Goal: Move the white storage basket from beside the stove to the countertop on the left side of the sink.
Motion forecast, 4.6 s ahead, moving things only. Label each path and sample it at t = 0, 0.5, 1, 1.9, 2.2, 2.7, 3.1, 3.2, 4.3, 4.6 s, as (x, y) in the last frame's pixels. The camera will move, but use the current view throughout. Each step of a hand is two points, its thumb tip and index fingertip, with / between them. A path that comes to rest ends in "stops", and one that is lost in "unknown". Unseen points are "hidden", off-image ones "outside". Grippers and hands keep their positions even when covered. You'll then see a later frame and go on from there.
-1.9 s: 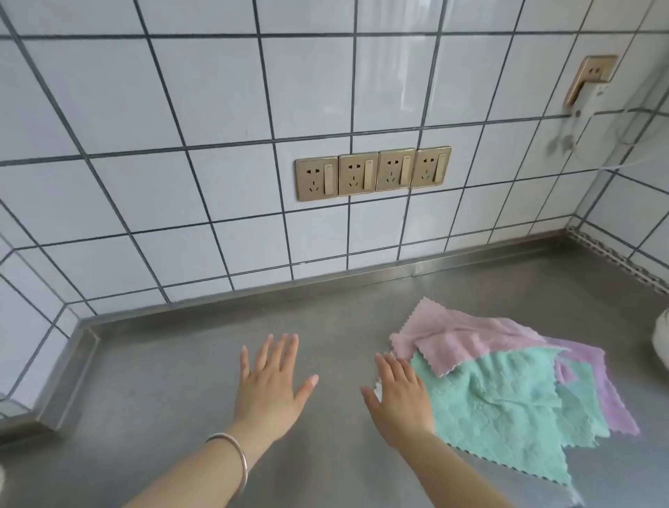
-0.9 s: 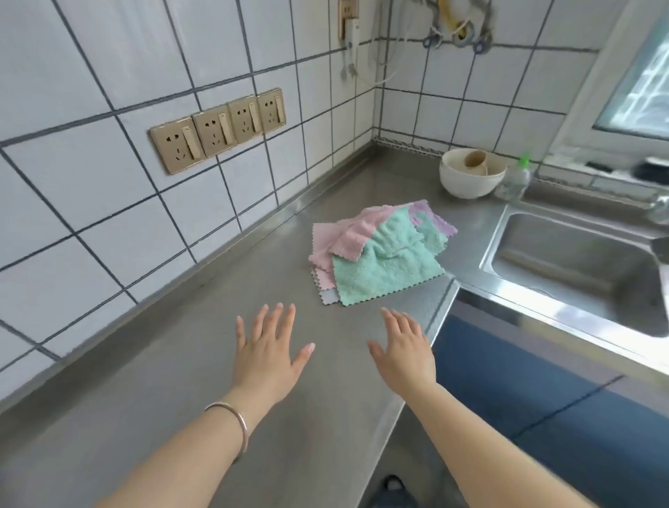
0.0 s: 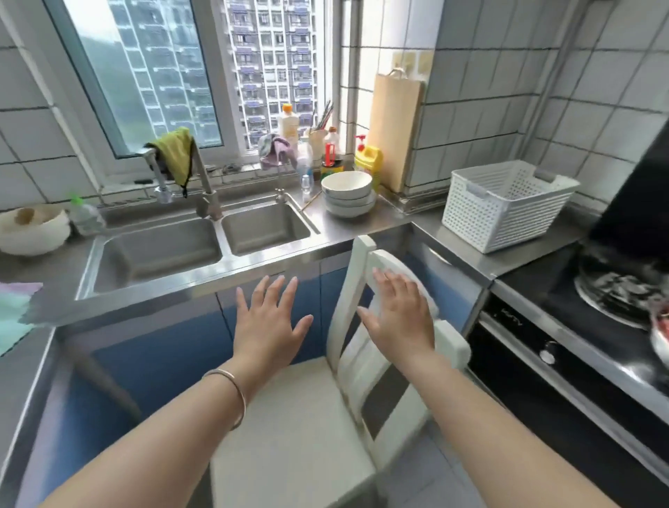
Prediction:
white perforated storage basket: (507, 204) (507, 204) (507, 204) (512, 204) (507, 208) (500, 210) (484, 190) (473, 179) (181, 425) outside
left hand: (311, 309)/(295, 271) (493, 222)/(475, 196) (522, 168)/(505, 153) (487, 178)/(472, 180) (473, 188)/(469, 195) (463, 186)/(456, 196) (434, 162)/(433, 177) (427, 150)/(427, 164) outside unknown
right hand: (358, 302)/(377, 264) (542, 243)/(555, 221) (568, 176)/(577, 164) (559, 168)/(564, 163) (557, 172)/(559, 171) (548, 177)/(548, 182) (527, 147)/(539, 150) (520, 137)/(530, 142) (247, 258)/(275, 266) (32, 368)/(66, 367)

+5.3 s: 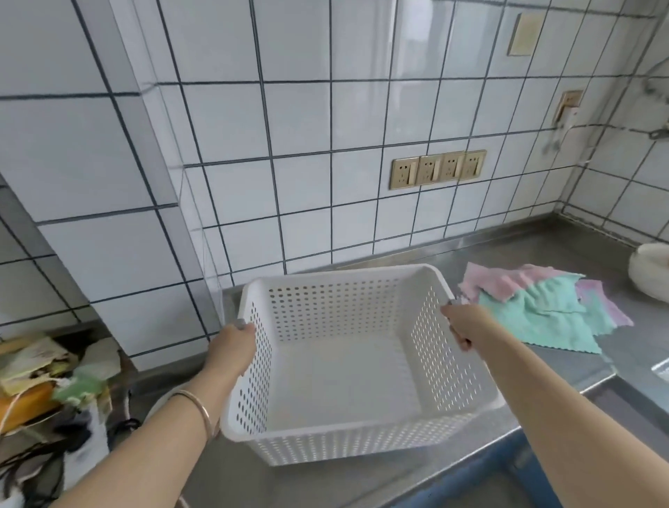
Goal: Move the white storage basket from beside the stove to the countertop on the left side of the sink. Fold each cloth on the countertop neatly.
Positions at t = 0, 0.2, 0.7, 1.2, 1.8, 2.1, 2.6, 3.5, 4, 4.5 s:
white perforated storage basket: (350, 361) (346, 344) (329, 312) (316, 306) (312, 300) (312, 300) (314, 298) (289, 298) stops
left hand: (248, 322)/(245, 321) (252, 308)/(247, 313) (239, 290)/(243, 308) (234, 281)/(234, 292) (230, 273)/(230, 287) (231, 271)/(237, 284) (246, 267)/(228, 271) (506, 281)/(508, 281) (506, 295)/(501, 292) (503, 298)/(507, 299)
right hand: (445, 311)/(451, 325) (430, 293)/(435, 304) (394, 263)/(391, 261) (375, 253)/(374, 259) (372, 248)/(371, 254) (371, 246)/(371, 255) (368, 243)/(375, 249) (531, 301)/(526, 295) (532, 292)/(525, 285) (522, 300)/(519, 291)

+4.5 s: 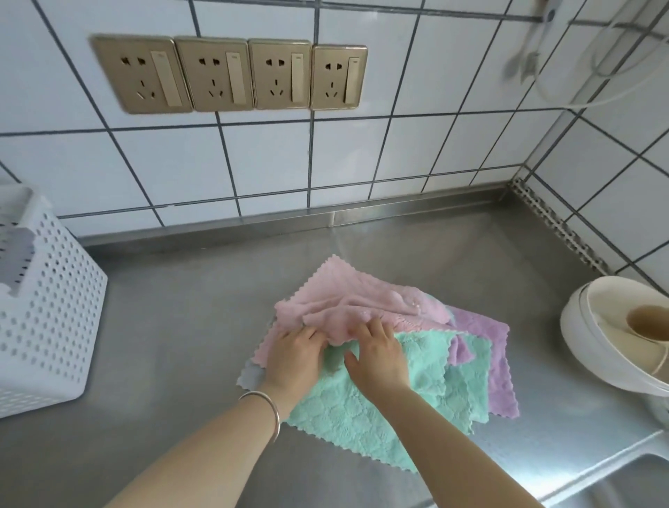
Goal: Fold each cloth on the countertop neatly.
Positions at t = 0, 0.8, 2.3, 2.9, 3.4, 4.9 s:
green and pink cloth: (371, 393) (233, 302) (202, 477) (199, 475) (201, 474) (106, 498)
left hand: (320, 350)/(327, 351) outside/(30, 252) (38, 492)/outside (56, 455)/(41, 482) (62, 449)/(47, 472) (123, 439)/(126, 467)
right hand: (348, 359)/(354, 338) (303, 287)/(290, 274) (251, 442)/(255, 460) (264, 419)/(265, 440) (268, 409)/(274, 419) outside/(117, 490)

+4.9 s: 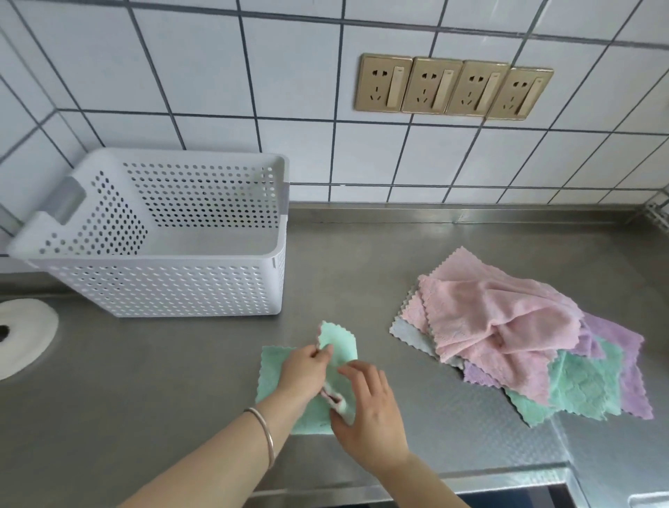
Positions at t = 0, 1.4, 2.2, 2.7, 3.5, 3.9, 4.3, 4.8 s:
green and pink cloth: (308, 385) (290, 386) (335, 298) (329, 260) stops
green and pink cloth: (500, 323) (500, 323) (500, 323) (500, 323) (491, 322) (499, 316) (485, 307) (388, 253)
left hand: (331, 343)/(332, 364) (281, 391)/(274, 368) (334, 315)/(321, 294) (330, 270)/(318, 250) (417, 332)/(423, 316) (465, 311)/(471, 312) (438, 269)/(471, 263) (319, 201)/(324, 194)
right hand: (335, 414)/(336, 374) (298, 411)/(307, 390) (343, 324)/(352, 305) (335, 273)/(339, 251) (457, 340)/(454, 351) (501, 320)/(502, 330) (532, 302)/(513, 293) (499, 217)/(489, 209)

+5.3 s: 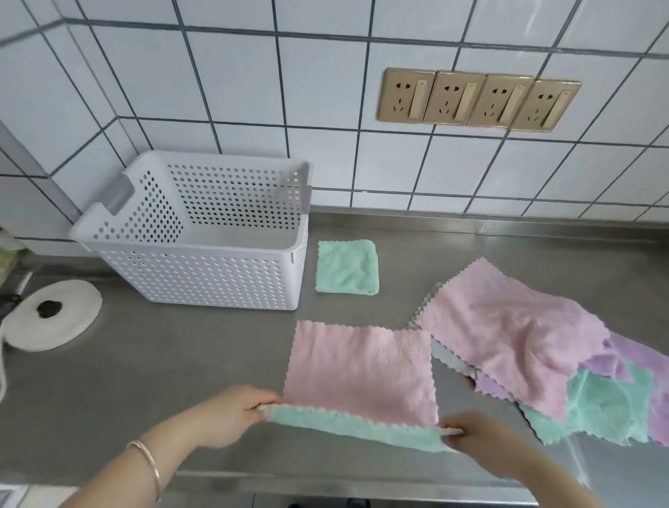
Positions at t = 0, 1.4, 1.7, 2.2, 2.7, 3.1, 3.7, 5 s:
green and pink cloth: (361, 385) (362, 395) (360, 394) (360, 395) (354, 393) (349, 393) (332, 384) (307, 386)
left hand: (272, 411)/(279, 426) (285, 358)/(283, 353) (282, 357)/(277, 349) (302, 365)/(289, 357) (289, 361)/(274, 345) (377, 414)/(376, 370) (388, 346)/(381, 345) (267, 364)/(264, 366)
right hand: (445, 439)/(456, 458) (419, 355)/(415, 355) (420, 349)/(418, 351) (419, 354)/(438, 359) (423, 373)/(427, 369) (419, 405)/(422, 415) (371, 396)/(379, 382) (337, 421)/(321, 359)

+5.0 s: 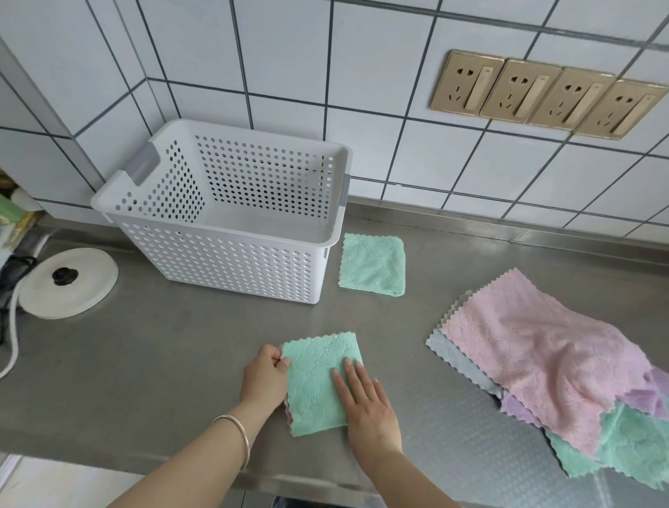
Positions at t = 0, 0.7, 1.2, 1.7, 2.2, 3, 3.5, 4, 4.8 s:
green and pink cloth: (322, 382) (325, 384) (327, 383) (249, 343) (238, 343) stops
green and pink cloth: (544, 354) (544, 354) (544, 354) (544, 354) (544, 354) (537, 340) (490, 279) (434, 258) (378, 404)
left hand: (285, 357)/(282, 359) (294, 367)/(285, 347) (326, 401)/(308, 364) (238, 349)/(235, 319) (301, 345)/(310, 320) (489, 333)/(492, 335) (487, 218)/(501, 215) (346, 213)/(375, 216) (301, 378)/(304, 393)
right hand: (352, 423)/(342, 358) (365, 427)/(345, 391) (340, 418)/(346, 365) (237, 372)/(265, 322) (336, 358)/(345, 333) (542, 364)/(530, 365) (643, 287)/(663, 300) (573, 237)/(576, 255) (459, 407)/(477, 420)

